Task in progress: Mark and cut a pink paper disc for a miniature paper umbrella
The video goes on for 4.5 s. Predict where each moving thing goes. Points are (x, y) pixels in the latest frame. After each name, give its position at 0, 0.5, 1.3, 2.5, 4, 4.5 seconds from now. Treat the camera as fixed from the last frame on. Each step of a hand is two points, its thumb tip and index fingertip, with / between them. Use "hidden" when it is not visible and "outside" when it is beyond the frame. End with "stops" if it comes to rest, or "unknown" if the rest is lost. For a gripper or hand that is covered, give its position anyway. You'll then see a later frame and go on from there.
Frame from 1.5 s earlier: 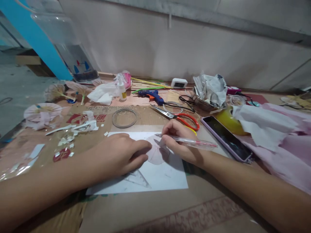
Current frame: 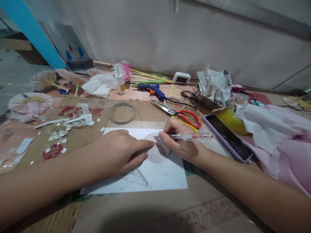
clear pen with red markings: (185, 137) (183, 136) (196, 127) (170, 141) (192, 147) (192, 148)
clear plastic triangle ruler: (137, 178) (137, 178) (137, 178) (150, 155) (157, 157) (157, 157)
left hand: (145, 153)/(152, 148) (145, 153)/(151, 148) (148, 146)/(145, 147) (147, 155)/(148, 139) (152, 156)/(154, 148) (151, 157)/(155, 148)
right hand: (159, 134)/(166, 137) (157, 133)/(164, 136) (173, 118)/(171, 123) (170, 142)/(165, 140) (164, 130)/(168, 141) (164, 129)/(170, 140)

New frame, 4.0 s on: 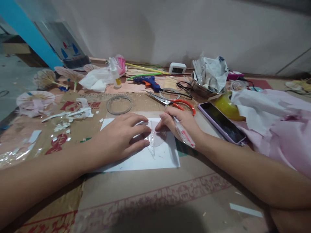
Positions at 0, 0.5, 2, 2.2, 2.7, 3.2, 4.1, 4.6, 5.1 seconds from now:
right hand: (155, 115)/(161, 127) (156, 115)/(163, 126) (156, 115)/(163, 126) (155, 115)/(163, 126) (156, 115)/(161, 127) (156, 115)/(161, 127) (157, 126)/(166, 132) (155, 127)/(165, 132) (155, 128)/(164, 133)

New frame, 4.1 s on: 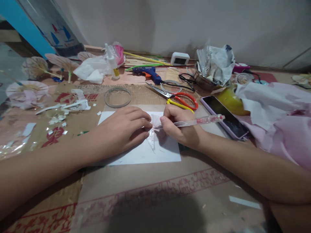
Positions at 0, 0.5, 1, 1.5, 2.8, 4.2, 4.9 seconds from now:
clear pen with red markings: (191, 122) (187, 124) (187, 124) (188, 125) (192, 102) (170, 146) (187, 136)
clear plastic triangle ruler: (151, 138) (151, 138) (151, 138) (151, 138) (149, 136) (137, 130) (159, 129)
left hand: (149, 134)/(151, 130) (149, 134)/(152, 131) (149, 134)/(152, 131) (149, 134)/(152, 131) (143, 127)/(148, 128) (133, 125)/(144, 111) (157, 122)/(154, 110)
right hand: (158, 119)/(168, 125) (156, 120)/(166, 125) (156, 122)/(166, 126) (157, 123)/(166, 127) (176, 90)/(179, 103) (160, 154)/(154, 141) (176, 130)/(176, 130)

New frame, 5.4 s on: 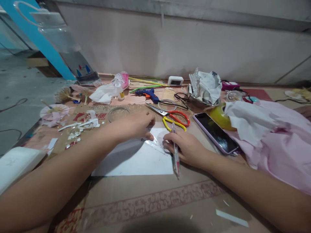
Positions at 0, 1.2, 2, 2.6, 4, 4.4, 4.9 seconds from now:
clear pen with red markings: (175, 150) (176, 165) (187, 175) (205, 191) (169, 144) (168, 142) (181, 148)
clear plastic triangle ruler: (154, 143) (136, 147) (137, 141) (136, 139) (152, 149) (153, 146) (154, 145)
left hand: (152, 138)/(153, 126) (128, 144)/(137, 138) (128, 137)/(135, 134) (127, 142)/(132, 133) (155, 136)/(157, 133) (155, 138)/(154, 130) (153, 143)/(153, 132)
right hand: (166, 144)/(165, 143) (165, 164)/(164, 162) (158, 225)/(184, 223) (159, 184)/(169, 172) (162, 140)/(161, 138) (165, 139)/(163, 139) (162, 138)/(163, 141)

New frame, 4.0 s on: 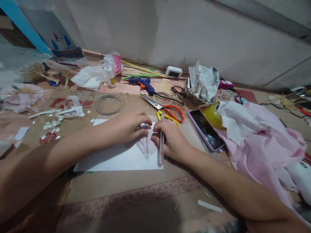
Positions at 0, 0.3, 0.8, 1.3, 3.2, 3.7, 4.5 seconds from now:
clear pen with red markings: (161, 140) (161, 137) (174, 145) (175, 150) (162, 142) (165, 141) (164, 145)
clear plastic triangle ruler: (143, 144) (145, 141) (146, 139) (146, 139) (130, 133) (140, 137) (140, 136)
left hand: (148, 131)/(150, 127) (148, 133)/(147, 124) (146, 138)/(146, 126) (146, 137)/(148, 128) (133, 120)/(121, 126) (142, 127)/(141, 125) (144, 123)/(151, 121)

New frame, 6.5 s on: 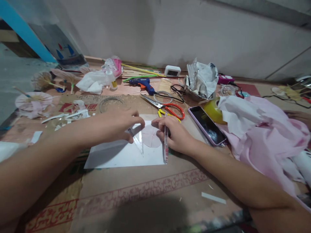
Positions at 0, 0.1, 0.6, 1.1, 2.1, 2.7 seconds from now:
clear plastic triangle ruler: (138, 138) (137, 139) (133, 139) (146, 141) (147, 137) (148, 135)

